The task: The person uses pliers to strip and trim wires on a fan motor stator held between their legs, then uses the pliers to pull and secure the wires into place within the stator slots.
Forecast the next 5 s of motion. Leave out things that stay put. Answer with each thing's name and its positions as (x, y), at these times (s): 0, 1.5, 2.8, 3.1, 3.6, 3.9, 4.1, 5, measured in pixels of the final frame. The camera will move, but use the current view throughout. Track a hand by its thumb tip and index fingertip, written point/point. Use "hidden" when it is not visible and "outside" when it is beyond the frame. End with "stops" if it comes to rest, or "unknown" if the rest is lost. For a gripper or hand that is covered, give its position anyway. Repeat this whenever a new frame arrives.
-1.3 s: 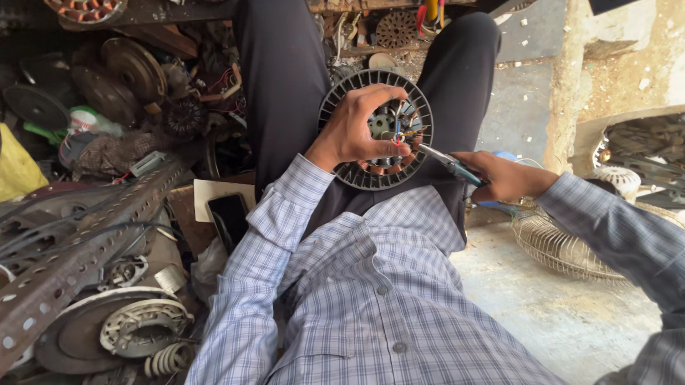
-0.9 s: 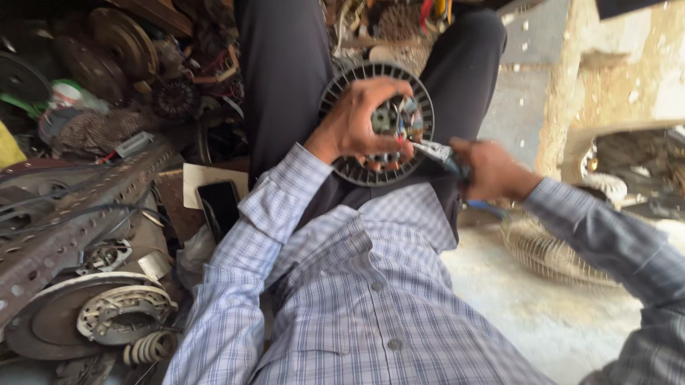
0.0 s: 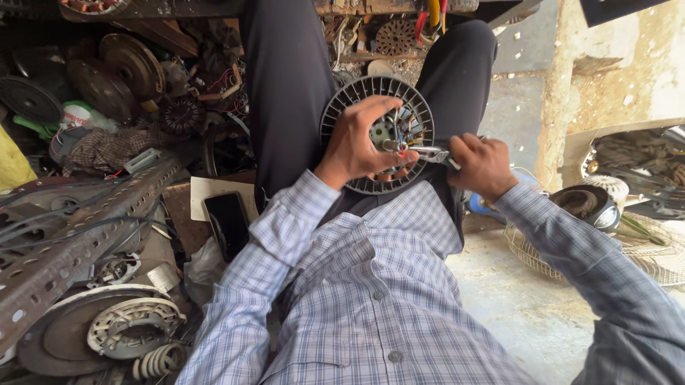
blue-handled pliers: (441, 156) (442, 172) (461, 176) (458, 170) (450, 166) (450, 163) (446, 169) (451, 150)
left hand: (415, 162)/(396, 105) (408, 165)/(401, 108) (418, 158)/(384, 90) (410, 162)/(397, 83) (412, 159)/(405, 94) (411, 162)/(404, 101) (409, 165)/(405, 103) (416, 148)/(390, 95)
right hand: (453, 171)/(458, 152) (461, 201)/(457, 191) (472, 208)/(459, 172) (476, 207)/(450, 168) (467, 202)/(447, 174) (472, 192)/(448, 173) (471, 197)/(445, 174) (470, 173)/(471, 150)

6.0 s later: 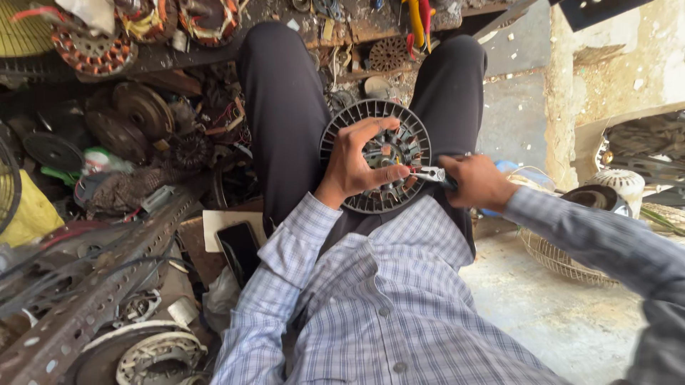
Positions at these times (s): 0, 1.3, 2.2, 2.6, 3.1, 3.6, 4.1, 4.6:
blue-handled pliers: (438, 176) (457, 187) (438, 176) (430, 174) (430, 167) (461, 49) outside outside
copper-wound fan motor stator: (386, 160) (386, 158) (387, 156) (384, 155) (386, 156) (388, 154) (396, 144) (429, 165)
left hand: (407, 173)/(394, 123) (408, 173)/(382, 124) (409, 170)/(391, 127) (403, 166)/(387, 123) (405, 163)/(384, 124) (438, 167)/(429, 156) (304, 95)/(335, 133) (316, 126)/(353, 154)
right hand: (451, 195)/(445, 171) (472, 218)/(454, 192) (452, 194)/(447, 175) (443, 194)/(442, 174) (447, 188)/(450, 163) (466, 70)/(476, 39) outside (455, 162)/(425, 103)

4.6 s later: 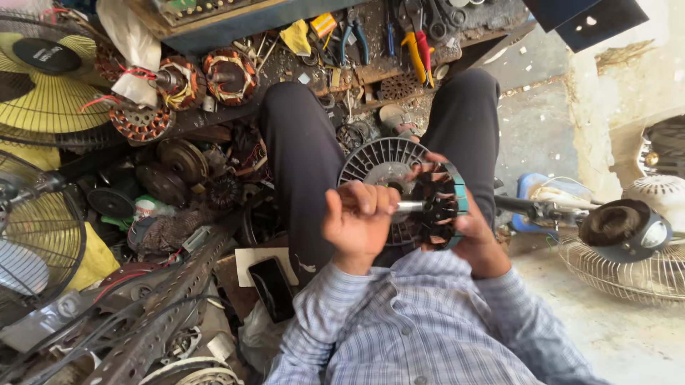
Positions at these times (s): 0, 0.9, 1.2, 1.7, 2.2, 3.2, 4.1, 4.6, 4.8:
blue-handled pliers: (353, 34) (353, 34) (356, 25) (470, 182) (463, 233) (450, 233) (443, 235) (448, 230) (438, 231)
copper-wound fan motor stator: (439, 205) (392, 184) (392, 184) (395, 185) (393, 180) (395, 179) stops
left hand: (324, 193)/(361, 213) (337, 175)/(339, 169) (330, 165)/(337, 159) (383, 140)/(374, 127) (406, 137)/(392, 130) (405, 140)/(386, 143) (406, 139)/(383, 147) stops
right hand: (456, 221)/(426, 153) (326, 54)/(356, 43) (343, 26)/(354, 23) (501, 191)/(464, 194) (503, 258)/(465, 238) (477, 252)/(453, 243) (435, 264)/(452, 261) (450, 253)/(463, 268) (430, 255)/(442, 261)

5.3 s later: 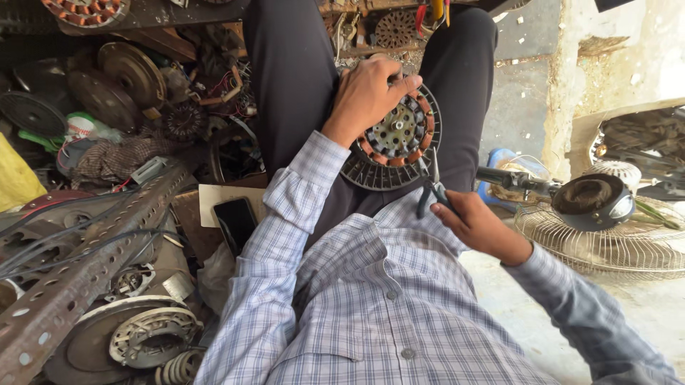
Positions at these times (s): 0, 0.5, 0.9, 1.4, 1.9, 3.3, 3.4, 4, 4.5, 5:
blue-handled pliers: (432, 188) (438, 180) (438, 183) (435, 183) (431, 171) (437, 209) (435, 208) (421, 200) (429, 192) (427, 183)
copper-wound fan motor stator: (396, 126) (395, 122) (397, 125) (400, 118) (409, 116) (400, 129) (399, 129) (395, 126) stops
left hand: (420, 78)/(392, 83) (421, 78)/(391, 88) (413, 70)/(396, 69) (411, 85)/(407, 68) (414, 87)/(414, 66) (416, 82)/(409, 75) (419, 84)/(411, 83) (409, 78)/(400, 84) (401, 75)/(394, 80) (398, 75)/(390, 82)
right hand: (435, 207)/(444, 214) (436, 197)/(452, 202) (446, 213)/(428, 174) (456, 230)/(435, 206) (443, 214)/(430, 192) (466, 248)/(427, 226) (462, 246)/(424, 226) (434, 243)/(413, 218) (443, 231)/(424, 207) (433, 218)/(422, 178)

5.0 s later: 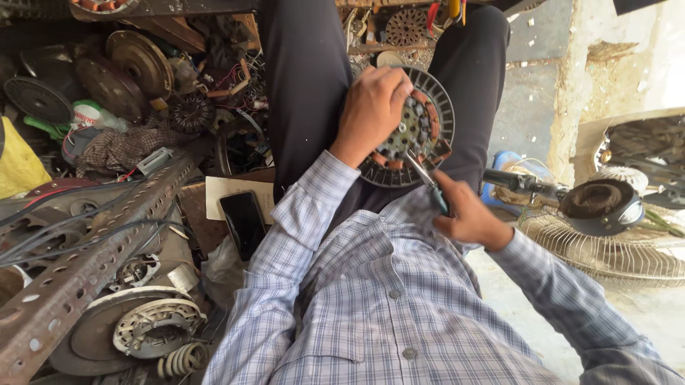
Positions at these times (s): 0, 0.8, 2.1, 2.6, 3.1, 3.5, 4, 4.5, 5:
blue-handled pliers: (433, 187) (436, 172) (456, 202) (432, 212) (425, 212) (429, 206) (423, 206) (421, 194) (419, 181)
left hand: (410, 80)/(402, 87) (397, 71)/(391, 78) (396, 81)/(398, 78) (418, 81)/(394, 92) (415, 82)/(392, 91) (411, 77)/(389, 89) (407, 77)/(385, 89) stops
right hand: (438, 222)/(429, 182) (447, 202)/(432, 178) (485, 241)/(450, 219) (454, 246)/(429, 226) (443, 247)/(422, 226) (452, 241)/(423, 225) (439, 243)/(419, 222) (428, 232)/(413, 208) (424, 222)/(418, 201)

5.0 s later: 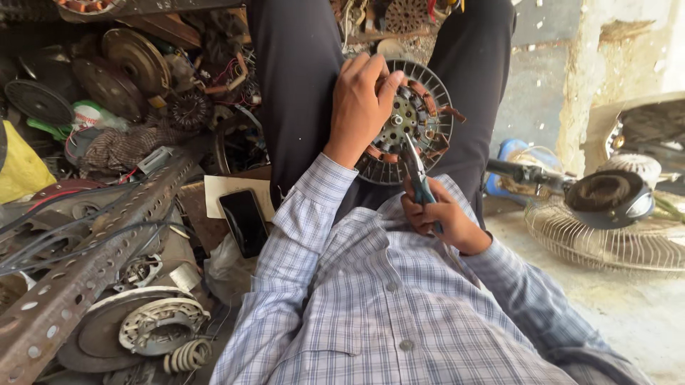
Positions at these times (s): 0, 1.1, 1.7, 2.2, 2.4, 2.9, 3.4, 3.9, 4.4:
blue-handled pliers: (420, 180) (425, 183) (437, 177) (466, 167) (458, 160) (439, 213) (426, 210) (423, 209) (417, 198)
copper-wound fan motor stator: (398, 120) (400, 122) (397, 121) (401, 126) (398, 138) (396, 135) (395, 133) (396, 132) (392, 127)
left hand: (403, 73)/(384, 85) (398, 72)/(379, 84) (397, 72)/(378, 84) (397, 77)/(378, 89) (388, 93)/(371, 104) (409, 86)/(403, 85) (409, 89)/(405, 89) (400, 86)/(395, 92) (394, 85)/(392, 83)
right hand: (425, 221)/(418, 200) (424, 210)/(423, 197) (440, 219)/(432, 196) (460, 206)/(459, 184) (485, 196)/(452, 180) (467, 252)/(435, 232) (450, 245)/(424, 228) (434, 243)/(416, 226) (420, 232)/(410, 211)

